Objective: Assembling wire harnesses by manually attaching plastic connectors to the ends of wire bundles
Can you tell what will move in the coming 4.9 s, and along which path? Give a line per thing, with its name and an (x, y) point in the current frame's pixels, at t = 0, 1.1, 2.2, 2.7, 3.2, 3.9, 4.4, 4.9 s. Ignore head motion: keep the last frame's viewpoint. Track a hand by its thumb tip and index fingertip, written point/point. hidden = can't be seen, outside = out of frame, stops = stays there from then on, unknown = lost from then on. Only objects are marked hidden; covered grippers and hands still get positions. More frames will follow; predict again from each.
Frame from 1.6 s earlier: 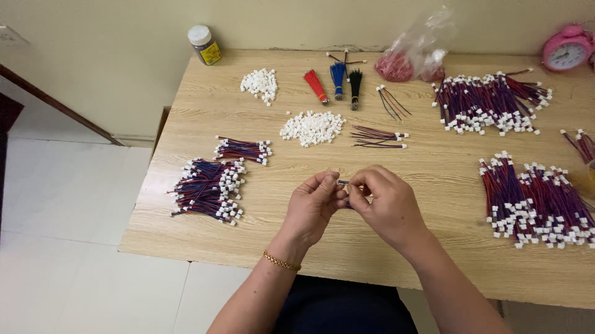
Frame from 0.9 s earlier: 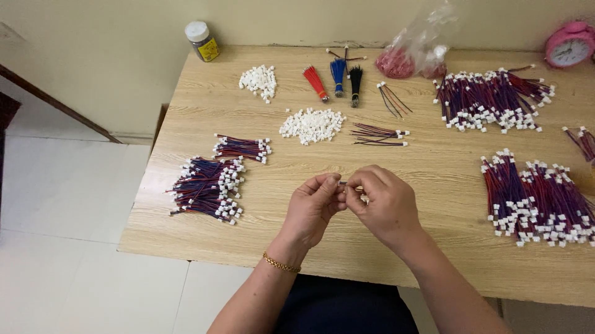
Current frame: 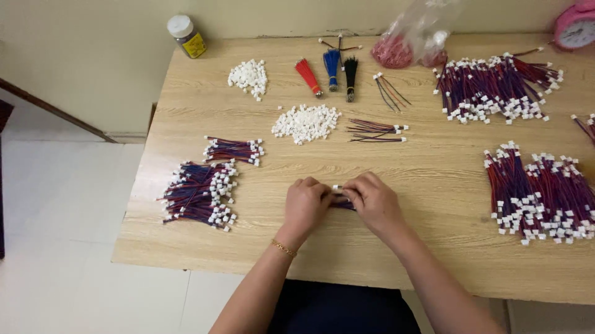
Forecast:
red, blue and black wire harness: hidden (374, 159) (378, 206) (348, 224) (338, 213) (337, 231) (348, 197) (346, 203)
left hand: (332, 197)/(329, 192) (335, 171)/(335, 158) (337, 211)/(341, 208) (344, 233)/(343, 235) (329, 214)/(331, 213) (327, 232)/(329, 232) (313, 175)/(305, 167) (320, 181)/(319, 177)
right hand: (345, 192)/(344, 190) (398, 165)/(398, 161) (418, 206)/(418, 196) (352, 228)/(351, 230) (347, 222)/(344, 223) (338, 232)/(336, 230) (351, 203)/(350, 201) (348, 208)/(347, 206)

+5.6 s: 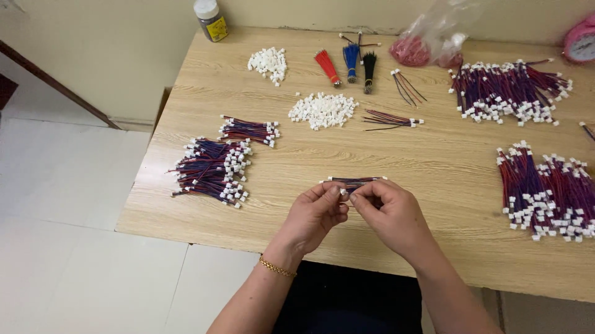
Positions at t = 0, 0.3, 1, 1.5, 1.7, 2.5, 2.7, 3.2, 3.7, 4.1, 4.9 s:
left hand: (337, 188)/(343, 187) (338, 191)/(344, 190) (340, 194)/(347, 191) (343, 196)/(347, 193) (342, 196)/(346, 192) (345, 198)/(347, 194) (344, 198)/(347, 196) (342, 195)/(344, 194) (340, 191)/(343, 189) stops

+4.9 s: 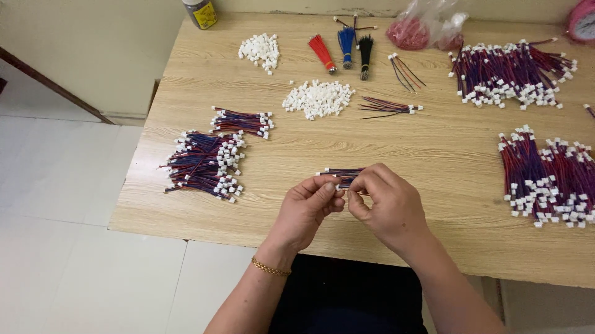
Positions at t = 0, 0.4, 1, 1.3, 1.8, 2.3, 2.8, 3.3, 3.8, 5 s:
red, blue and black wire harness: (350, 189) (350, 189) (353, 172) (354, 170) (354, 170) (354, 170) hidden hidden hidden hidden
red, blue and black wire harness: hidden hidden hidden (384, 108) (382, 111) (382, 110) (378, 163) (370, 172) (376, 169) (353, 176)
small white plastic connector: (337, 187) (341, 188) (327, 170) hidden hidden hidden hidden hidden hidden hidden
left hand: (332, 185)/(339, 181) (335, 186)/(340, 181) (320, 177)/(323, 173) (314, 178)/(318, 174) (326, 167)/(328, 157) (329, 184)/(333, 176) (378, 175)/(375, 153) (363, 178)/(369, 173) (340, 183)/(343, 183) (343, 179)/(344, 179)
right hand: (354, 189)/(356, 195) (347, 188)/(350, 192) (410, 123)/(408, 119) (407, 110)/(407, 105) (409, 119)/(408, 118) (399, 123)/(402, 125) (392, 163)/(384, 162) (376, 168)/(370, 161) (420, 147)/(413, 157) (364, 179)/(362, 184)

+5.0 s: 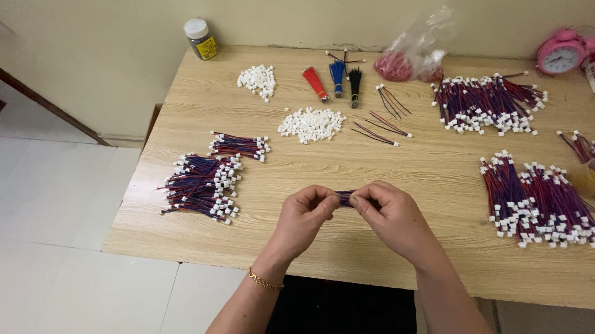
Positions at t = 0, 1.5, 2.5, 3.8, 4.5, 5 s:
red, blue and black wire harness: (345, 196) (355, 181) (346, 211) (346, 208) (340, 203) (342, 202)
left hand: (335, 199)/(336, 199) (316, 160)/(315, 154) (330, 205)/(338, 199) (335, 204)/(340, 199) (326, 195)/(333, 192) (327, 197)/(335, 192)
right hand: (354, 199)/(353, 203) (354, 180)/(354, 182) (349, 213)/(351, 216) (349, 208)/(348, 210) (341, 207)/(340, 208) (349, 200)/(351, 207)

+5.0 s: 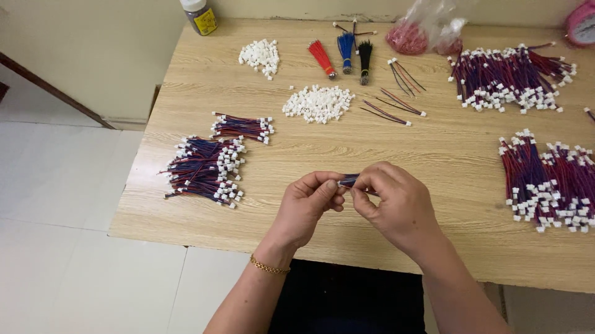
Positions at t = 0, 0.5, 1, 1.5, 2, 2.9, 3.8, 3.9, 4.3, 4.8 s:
red, blue and black wire harness: (350, 187) (349, 187) (349, 185) (350, 172) (358, 173) hidden hidden hidden hidden hidden
red, blue and black wire harness: (385, 114) (385, 114) (385, 114) (385, 114) (391, 115) (369, 178) (348, 181) (349, 181) (355, 176) (361, 168)
left hand: (334, 181)/(342, 176) (335, 183)/(343, 178) (336, 180)/(343, 176) (336, 171)/(341, 167) (327, 169)/(328, 157) (330, 186)/(334, 189) (330, 180)/(335, 174) (336, 182)/(339, 180) (337, 181)/(339, 180) (316, 149)/(318, 144)
right hand: (357, 186)/(359, 193) (359, 188)/(360, 192) (358, 184)/(359, 188) (358, 163)/(364, 156) (403, 133)/(409, 131) (405, 181)/(408, 170) (362, 183)/(359, 185) (362, 183)/(357, 185) (362, 182)/(355, 173) (359, 169)/(357, 170)

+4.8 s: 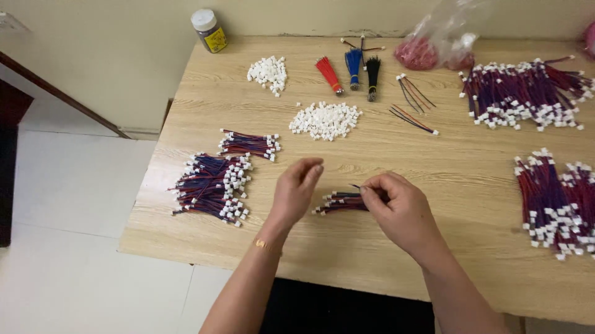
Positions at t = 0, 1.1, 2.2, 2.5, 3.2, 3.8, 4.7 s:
red, blue and black wire harness: (366, 189) (368, 187) (362, 226) (364, 227) (360, 222) (356, 218) (356, 203)
small white plastic connector: hidden (338, 170) (347, 212) (349, 213) (352, 212) (344, 208) (345, 201)
left hand: (320, 168)/(323, 162) (337, 174)/(338, 164) (342, 214)/(345, 205) (342, 216)/(345, 208) (346, 214)/(349, 205) (341, 209)/(345, 201) (342, 204)/(343, 196)
right hand: (363, 191)/(362, 191) (368, 188)/(366, 190) (364, 222)/(367, 225) (366, 222)/(368, 228) (359, 217)/(360, 220) (356, 220)/(357, 222) (357, 204)/(357, 201)

